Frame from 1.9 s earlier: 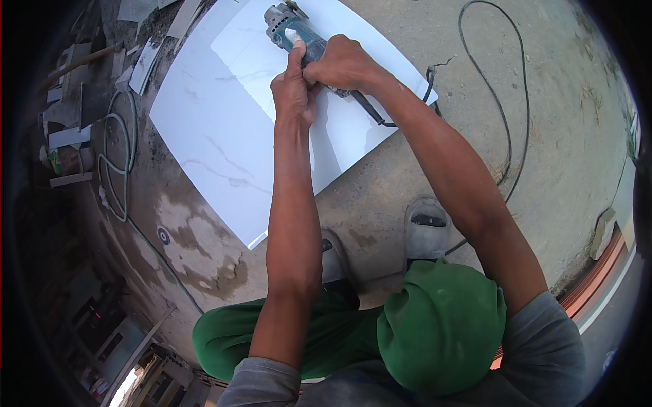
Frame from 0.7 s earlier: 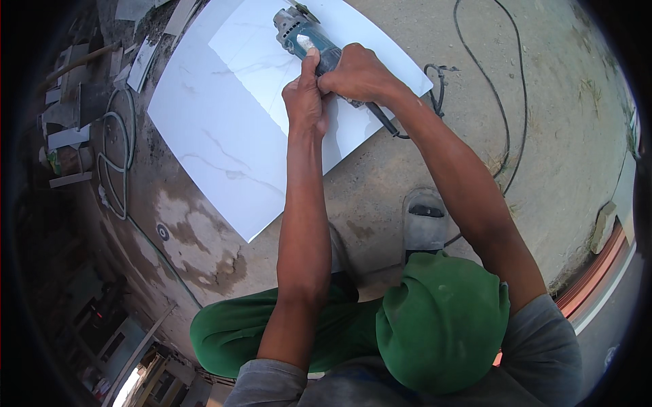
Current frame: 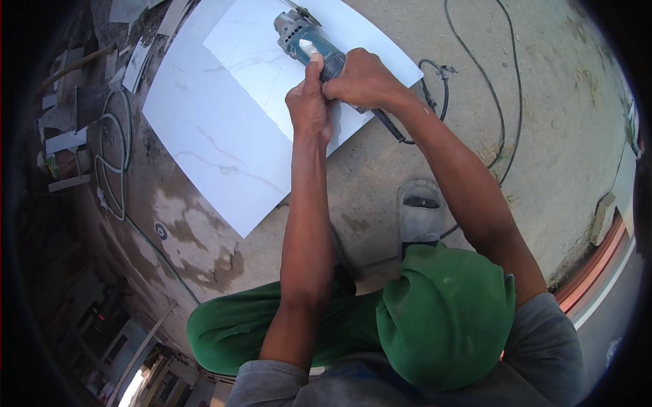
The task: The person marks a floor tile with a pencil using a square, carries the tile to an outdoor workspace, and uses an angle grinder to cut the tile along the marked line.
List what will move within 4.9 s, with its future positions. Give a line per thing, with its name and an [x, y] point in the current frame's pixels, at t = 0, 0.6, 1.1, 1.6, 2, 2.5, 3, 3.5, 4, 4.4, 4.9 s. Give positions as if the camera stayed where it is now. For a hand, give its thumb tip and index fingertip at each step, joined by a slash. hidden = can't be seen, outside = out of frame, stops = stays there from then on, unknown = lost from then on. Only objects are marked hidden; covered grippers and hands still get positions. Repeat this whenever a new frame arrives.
teal corded angle grinder: [315, 48] [314, 46] [315, 50] [321, 54] [326, 59] [333, 66] [339, 70] [337, 69] [343, 72] [345, 75] [353, 82]
left hand: [317, 58]/[331, 70] [315, 56]/[331, 71] [317, 60]/[331, 73] [324, 65]/[337, 78] [329, 71]/[346, 84] [336, 79]/[353, 92] [344, 84]/[356, 96] [342, 79]/[354, 91] [352, 74]/[358, 90] [357, 79]/[358, 95] [366, 87]/[366, 103]
right hand: [334, 91]/[351, 90] [334, 91]/[350, 90] [333, 95]/[351, 94] [341, 100]/[358, 100] [346, 106]/[364, 105] [354, 114]/[372, 114] [357, 117]/[375, 113] [356, 116]/[374, 118] [363, 121]/[380, 120] [365, 129]/[379, 125] [375, 134]/[386, 128]

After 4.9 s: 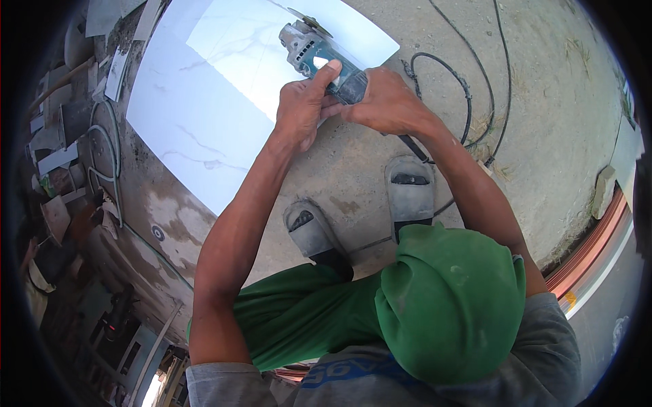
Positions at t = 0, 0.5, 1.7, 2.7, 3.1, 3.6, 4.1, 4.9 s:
teal corded angle grinder: [325, 61] [331, 67] [345, 80] [362, 95] [368, 100] [376, 109] [351, 83] [376, 108]
left hand: [337, 65]/[341, 81] [343, 71]/[346, 89] [357, 84]/[362, 101] [375, 100]/[378, 118] [381, 107]/[384, 125] [390, 118]/[389, 135] [366, 90]/[369, 106] [394, 118]/[392, 128]
right hand: [353, 112]/[365, 105] [358, 119]/[370, 112] [364, 132]/[380, 126] [386, 147]/[397, 141] [392, 153]/[404, 147] [401, 162]/[411, 154] [376, 135]/[387, 128] [403, 159]/[410, 147]

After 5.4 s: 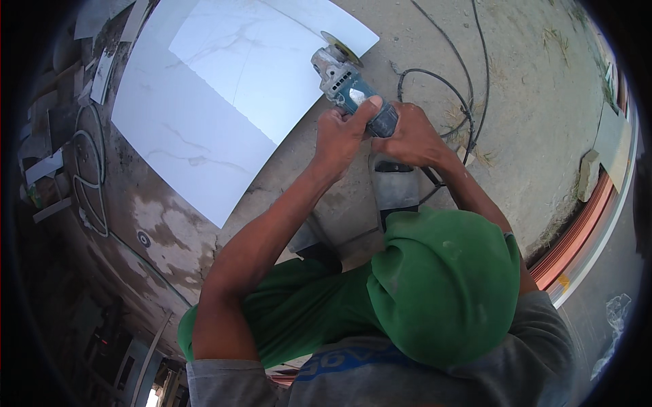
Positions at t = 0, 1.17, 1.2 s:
teal corded angle grinder: [357, 92] [273, 27] [272, 25]
left hand: [375, 100]/[375, 108] [286, 26]/[299, 48] [284, 24]/[297, 46]
right hand: [381, 140]/[388, 132] [301, 71]/[322, 64] [299, 69]/[320, 62]

